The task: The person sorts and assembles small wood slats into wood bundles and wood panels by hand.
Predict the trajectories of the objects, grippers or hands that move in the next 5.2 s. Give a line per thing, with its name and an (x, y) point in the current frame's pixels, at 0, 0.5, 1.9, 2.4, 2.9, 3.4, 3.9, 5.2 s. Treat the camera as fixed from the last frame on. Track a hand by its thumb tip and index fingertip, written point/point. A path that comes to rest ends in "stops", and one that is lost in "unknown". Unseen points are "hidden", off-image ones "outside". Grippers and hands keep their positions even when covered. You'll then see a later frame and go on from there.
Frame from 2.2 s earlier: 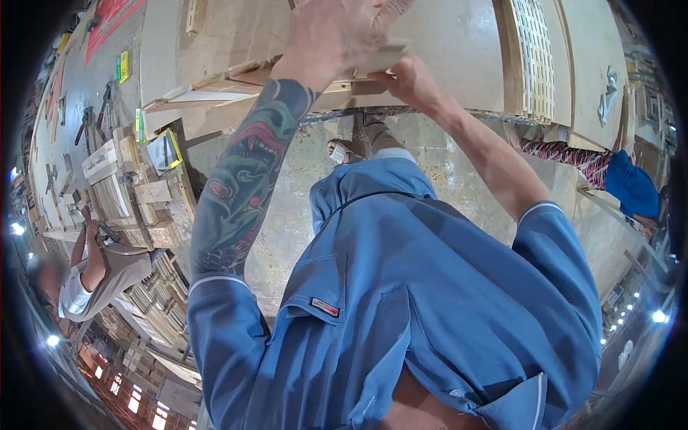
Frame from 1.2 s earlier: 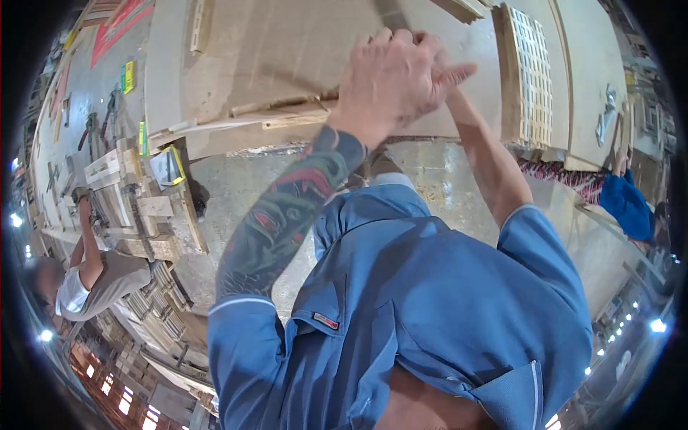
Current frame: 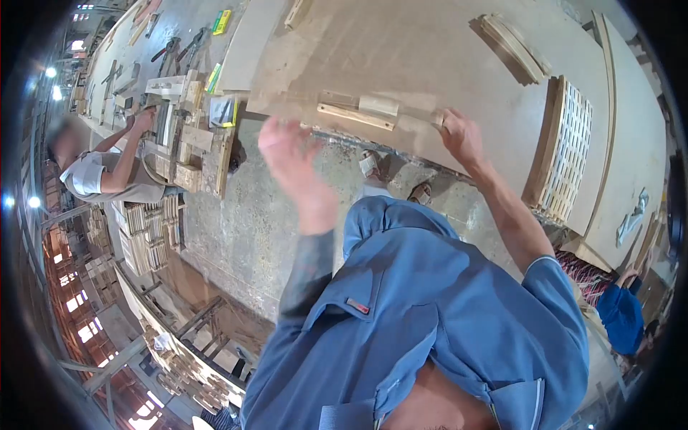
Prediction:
slotted wood rail with fitted slats: (360, 105) (348, 77) outside stops
short brown wood slat: (415, 66) (396, 41) outside outside outside outside hidden hidden
long slotted wood rail: hidden hidden (556, 129) (555, 128) (555, 128) (497, 117) (314, 1) (362, 110)
long slotted wood rail: hidden hidden (561, 134) (562, 133) (559, 133) (503, 126) (305, 1) outside
left hand: (271, 130)/(287, 119) (320, 94)/(339, 92) (362, 227)/(358, 224) (494, 178)/(492, 166) (551, 183)/(532, 153) (460, 172)/(457, 148) (302, 29)/(295, 30) (312, 111)/(327, 93)
right hand: (439, 123)/(434, 113) (454, 119)/(453, 118) (533, 175)/(552, 172) (534, 177)/(554, 174) unknown

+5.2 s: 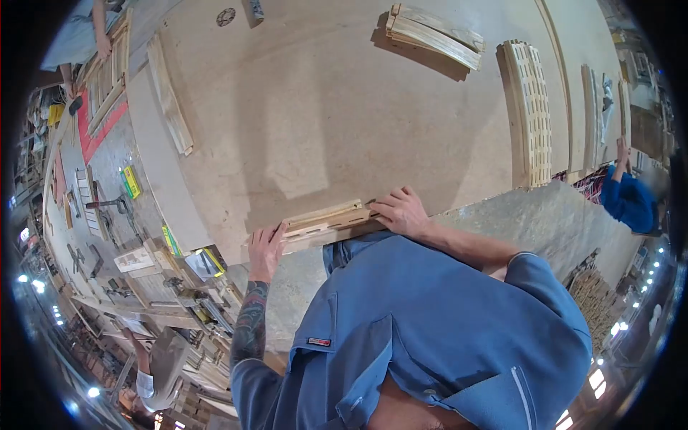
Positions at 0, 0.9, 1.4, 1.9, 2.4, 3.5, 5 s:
short pale wood slat: hidden hidden (251, 130) (247, 130) (242, 153) (224, 173) (224, 173)
short whitish wood slat: hidden hidden hidden (232, 204) (220, 188) (220, 188) hidden
short tan wood slat: hidden hidden hidden (274, 145) (274, 145) (281, 180) hidden
short yellowish wood slat: hidden hidden (353, 105) (355, 110) (353, 121) stops
short dark grained wood slat: hidden hidden (353, 96) (354, 98) (371, 106) (372, 113) (372, 113)
left hand: (286, 247)/(286, 225) (319, 121)/(311, 125) (273, 147)/(252, 144) (254, 150)/(241, 149) (238, 155)/(234, 147) (273, 133)/(264, 125) (183, 329)/(189, 295)
right hand: (380, 219)/(375, 209) (339, 111)/(349, 108) (350, 124)/(368, 122) (358, 122)/(386, 116) (369, 119)/(385, 102) (383, 189)/(392, 166) (258, 168)/(277, 150)

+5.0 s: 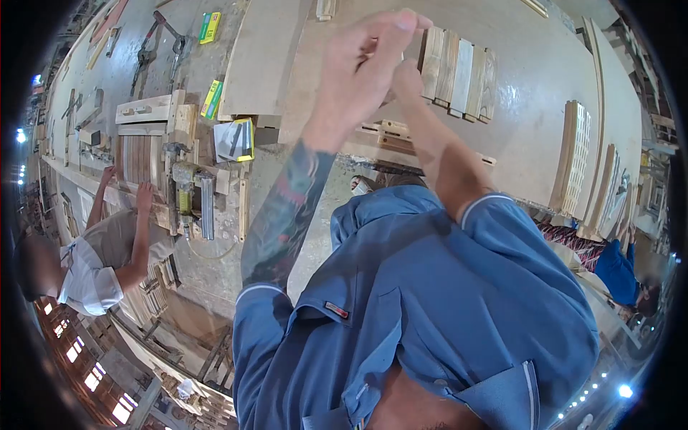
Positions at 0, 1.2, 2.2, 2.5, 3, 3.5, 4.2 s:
short pale wood slat: (367, 45) (367, 45) (403, 124) hidden hidden hidden hidden
short light grained wood slat: (432, 62) (432, 62) (432, 62) (432, 62) (399, 73) (437, 123) hidden
short tan grained wood slat: (447, 68) (447, 68) (447, 68) (447, 68) (447, 68) (447, 68) (416, 54)
left hand: (404, 22)/(417, 23) (451, 103)/(416, 84) (443, 74)/(416, 65) (468, 105)/(432, 82) (468, 107)/(431, 82) (464, 97)/(432, 81) (494, 122)/(469, 107)
right hand: (391, 64)/(412, 65) (374, 82)/(375, 73) (403, 137)/(398, 125) (422, 102)/(421, 84) (420, 99)/(422, 87) (430, 142)/(428, 128) (412, 86)/(423, 64)

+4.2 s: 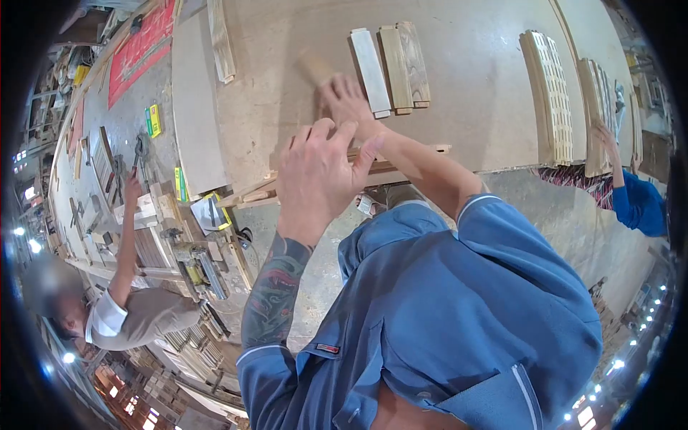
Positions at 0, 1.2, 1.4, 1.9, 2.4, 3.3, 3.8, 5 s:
short white wood slat: (370, 72) (370, 72) (370, 72) (370, 72) (370, 72) (370, 72) (469, 91) hidden
short yellowish wood slat: (394, 69) (394, 69) (394, 69) (402, 86) (435, 96) hidden hidden hidden
left hand: (376, 139)/(350, 130) (424, 132)/(395, 130) (427, 132)/(394, 127) (434, 142)/(391, 129) (429, 134)/(388, 131) (466, 136)/(425, 128) (463, 131)/(443, 120) (501, 132)/(460, 118)
right hand: (330, 107)/(330, 80) (387, 157)/(383, 150) (399, 78)/(413, 60) (408, 115)/(422, 91) (424, 119)/(423, 115) (394, 130)/(391, 119) (429, 122)/(427, 112) (424, 93)/(425, 89)

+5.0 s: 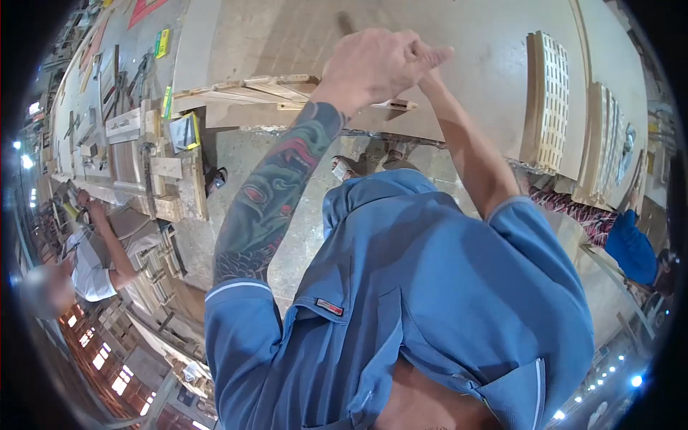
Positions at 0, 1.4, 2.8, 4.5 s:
long slotted wood rail: (296, 95) (303, 66) outside hidden
short pale wood slat: hidden (246, 137) outside hidden
short whitish wood slat: hidden (227, 139) outside hidden
short tan wood slat: hidden (211, 141) (168, 1) hidden
short light grained wood slat: hidden (267, 135) outside hidden
short tan grained wood slat: hidden (290, 133) outside hidden
short white wood slat: hidden (345, 131) outside hidden
short yellowish wood slat: hidden (315, 127) outside hidden
short dark grained wood slat: hidden (375, 124) outside hidden
left hand: (444, 60)/(410, 53) (218, 157)/(253, 138) (334, 225)/(325, 223) unknown
right hand: (403, 50)/(408, 50) (395, 69)/(382, 54) (406, 98)/(416, 76) unknown

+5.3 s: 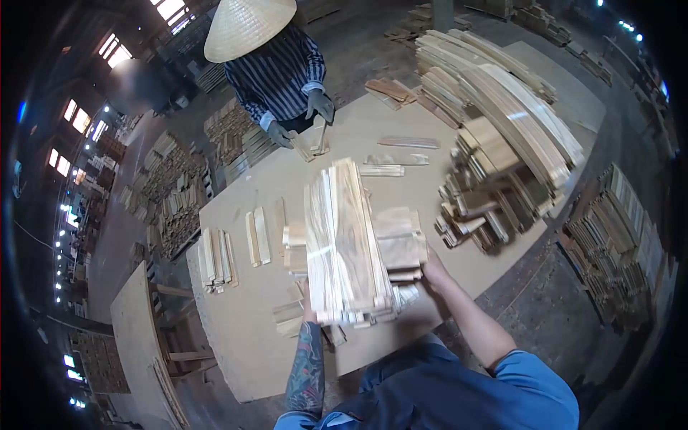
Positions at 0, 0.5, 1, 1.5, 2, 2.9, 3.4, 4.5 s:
crossed stack of wood slat bundles: (346, 245) (351, 256) (364, 248) (430, 346) outside hidden hidden hidden
right hand: (415, 243)/(407, 238) (409, 249)/(402, 246) (421, 257)/(415, 250) (462, 381)/(469, 368) outside unknown

